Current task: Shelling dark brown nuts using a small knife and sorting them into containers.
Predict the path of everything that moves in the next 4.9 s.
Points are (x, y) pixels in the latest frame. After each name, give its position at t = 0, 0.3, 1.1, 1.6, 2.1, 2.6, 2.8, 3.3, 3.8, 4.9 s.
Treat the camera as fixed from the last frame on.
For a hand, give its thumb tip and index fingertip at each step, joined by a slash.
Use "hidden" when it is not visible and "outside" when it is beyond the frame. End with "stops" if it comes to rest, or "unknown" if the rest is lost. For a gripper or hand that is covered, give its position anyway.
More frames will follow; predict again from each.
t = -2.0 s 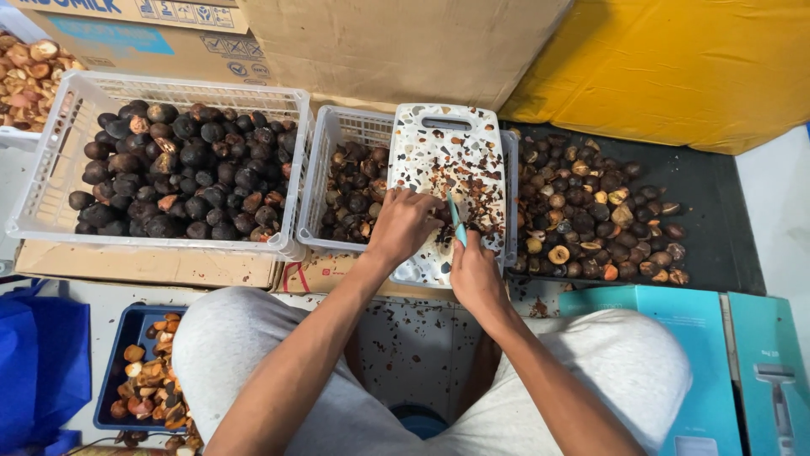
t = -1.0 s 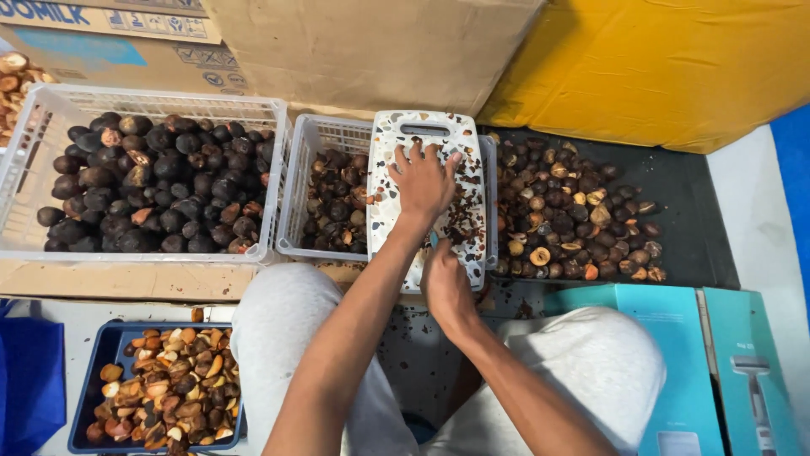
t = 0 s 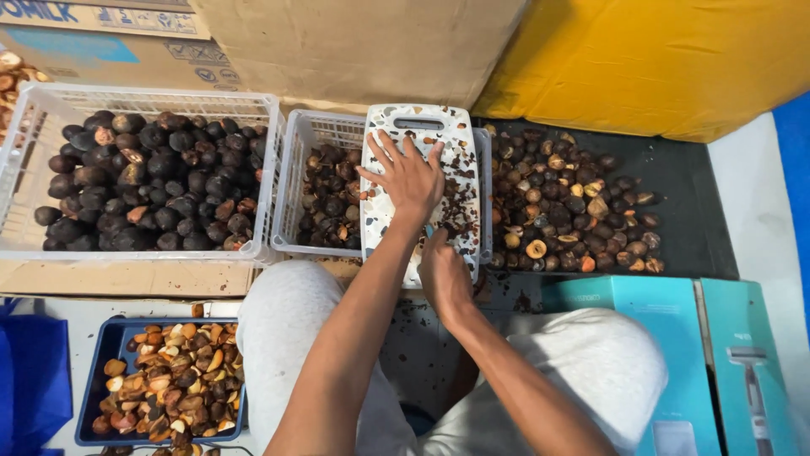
small teal knife: (429, 231) (428, 229) (427, 215) (442, 213) (448, 210) (453, 206) (481, 191) (482, 194) (494, 193) (470, 142)
brown nut piece: hidden hidden (410, 221) (413, 222) hidden hidden hidden hidden hidden (422, 199)
brown nut piece: hidden hidden (424, 201) (441, 196) (446, 192) (439, 183) (433, 184) (449, 202) stops
left hand: (438, 144)/(408, 143) (441, 139)/(406, 128) (401, 115)/(377, 108) (419, 205)/(410, 202) (435, 197)/(439, 190) (436, 189)/(442, 180) (442, 190)/(429, 169) (423, 213)/(421, 183) (410, 224)/(409, 224) (436, 201)/(441, 193)
right hand: (426, 247)/(432, 250) (423, 248)/(431, 246) (427, 232)/(429, 244) (444, 218)/(439, 237) (449, 223)/(445, 244) (456, 216)/(450, 239) (479, 209)/(475, 221) (479, 208)/(470, 214) (499, 204)/(479, 214) (475, 148)/(453, 159)

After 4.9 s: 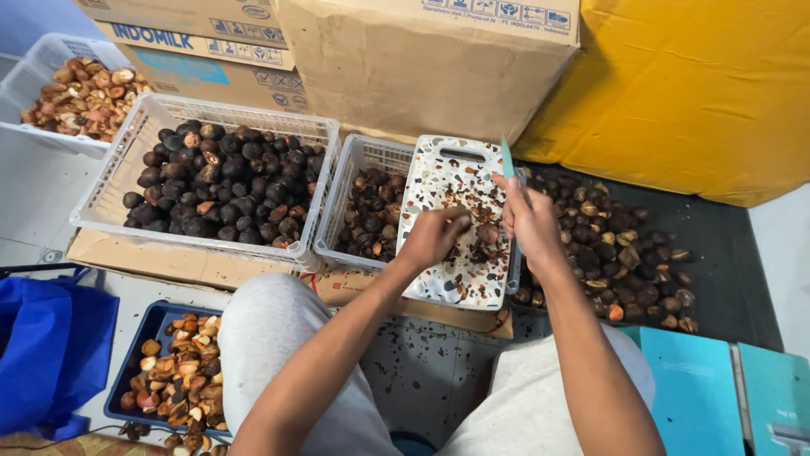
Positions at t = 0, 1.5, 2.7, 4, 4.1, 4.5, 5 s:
small teal knife: (510, 174) (469, 175) (473, 179) (473, 177) (472, 180) (471, 180) (479, 179)
brown nut piece: (458, 224) (466, 168) (470, 166) (471, 168) (469, 167) (467, 172) (468, 173)
left hand: (472, 226)/(477, 220) (460, 175)/(453, 158) (467, 170)/(462, 148) (464, 172)/(461, 149) (463, 173)/(461, 150) (463, 177)/(458, 154) (462, 176)/(462, 158)
right hand: (515, 178)/(493, 187) (468, 180)/(469, 149) (473, 183)/(475, 141) (472, 180)/(472, 134) (470, 186)/(468, 148) (469, 189)/(470, 160) (482, 189)/(478, 149)

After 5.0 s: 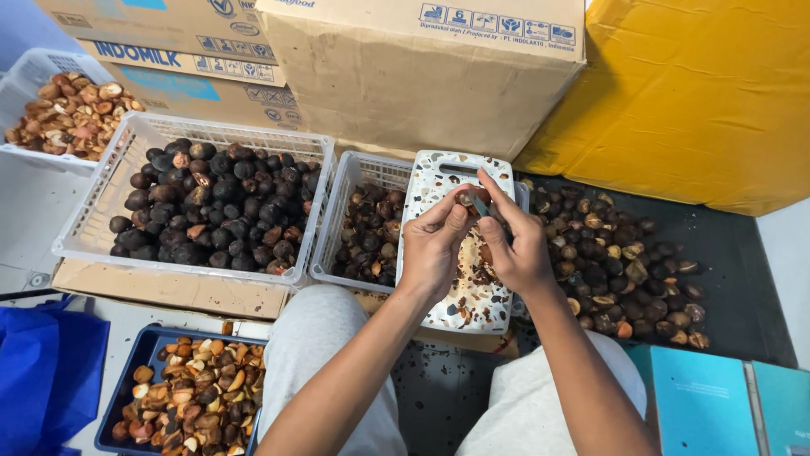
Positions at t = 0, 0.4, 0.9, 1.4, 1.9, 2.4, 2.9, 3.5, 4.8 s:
small teal knife: (483, 210) (480, 212) (485, 209) (481, 203) (472, 216) (493, 197) (487, 202) (487, 212) (485, 213)
right hand: (487, 221)/(482, 178) (480, 219)/(474, 186) (494, 214)/(489, 174) (482, 210)/(477, 182) (467, 221)/(469, 179) (495, 204)/(495, 175) (488, 210)/(487, 175) (488, 216)/(486, 173) (486, 220)/(485, 178)

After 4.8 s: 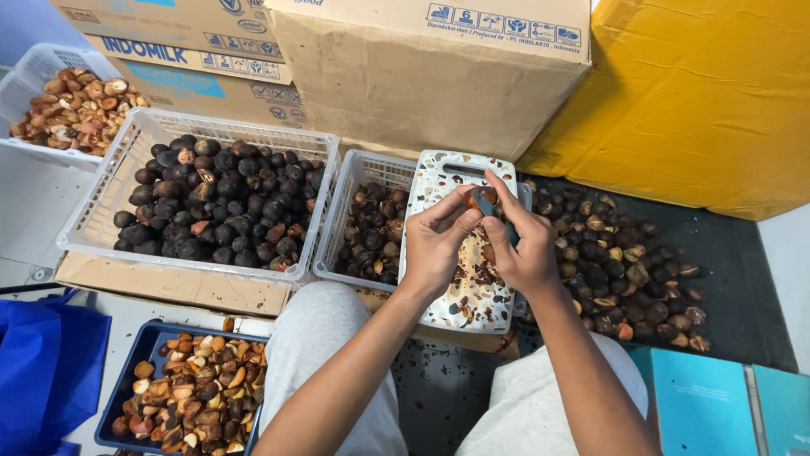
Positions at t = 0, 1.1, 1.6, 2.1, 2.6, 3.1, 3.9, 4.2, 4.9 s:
small teal knife: (490, 212) (497, 207) (494, 217) (504, 209) (490, 226) (489, 222) (476, 225) (493, 213) (488, 227)
left hand: (480, 212)/(472, 185) (479, 215)/(477, 187) (489, 221)/(488, 197) (482, 211)/(480, 183) (476, 209)/(476, 182) (468, 211)/(475, 187) (473, 214)/(472, 185) (480, 218)/(483, 191) (479, 222)/(483, 192)
right hand: (491, 219)/(490, 177) (501, 219)/(494, 181) (499, 226)/(491, 193) (507, 219)/(504, 172) (484, 233)/(487, 183) (491, 230)/(488, 188) (478, 231)/(482, 188) (495, 217)/(484, 185) (489, 233)/(486, 192)

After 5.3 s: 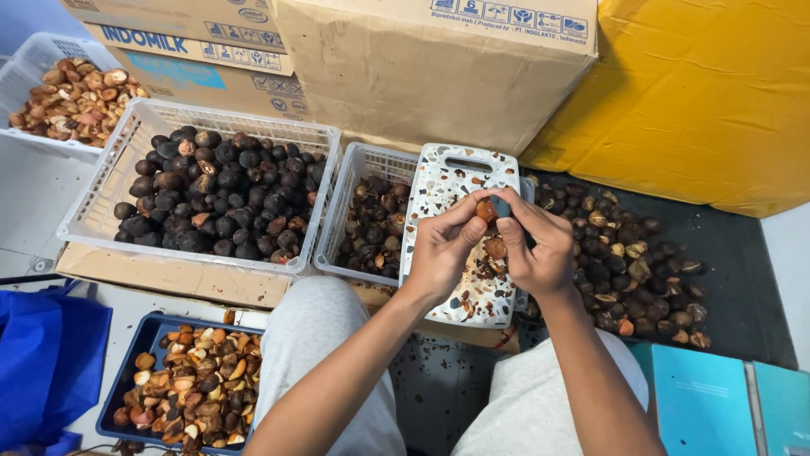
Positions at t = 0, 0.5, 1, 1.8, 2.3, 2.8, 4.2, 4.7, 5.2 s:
left hand: (490, 217)/(494, 187) (488, 212)/(494, 181) (488, 210)/(496, 180) (493, 224)/(498, 194) (494, 214)/(487, 180) (496, 228)/(484, 194) (482, 206)/(478, 178) (493, 216)/(481, 178) (493, 218)/(501, 197)
right hand: (501, 214)/(492, 185) (495, 228)/(488, 184) (504, 225)/(501, 175) (505, 230)/(490, 199) (507, 226)/(507, 176) (502, 218)/(495, 182) (500, 221)/(502, 171) (511, 216)/(500, 181) (496, 231)/(492, 183)

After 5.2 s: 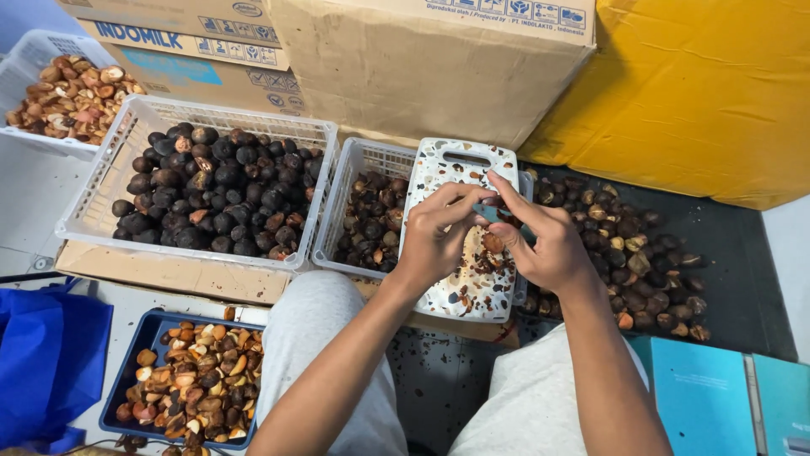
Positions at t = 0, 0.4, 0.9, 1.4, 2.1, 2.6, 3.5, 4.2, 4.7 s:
small teal knife: (496, 217) (505, 214) (503, 199) (490, 200) (494, 209) (531, 233) (506, 205) (495, 219) (488, 222)
brown nut piece: (481, 205) (488, 212) (487, 199) (482, 196) (489, 199) (489, 197) (474, 189) (487, 198) (485, 202)
left hand: (490, 212)/(498, 191) (492, 217)/(499, 199) (491, 207)/(490, 179) (476, 204)/(481, 188) (476, 213)/(485, 206) (493, 207)/(485, 181) (470, 193)/(471, 167) (483, 201)/(486, 180) (479, 205)/(484, 180)
right hand: (494, 225)/(489, 177) (503, 219)/(491, 185) (504, 204)/(502, 156) (493, 218)/(490, 174) (497, 220)/(478, 187) (541, 199)/(525, 151) (506, 209)/(508, 161) (495, 225)/(494, 173) (494, 232)/(491, 192)

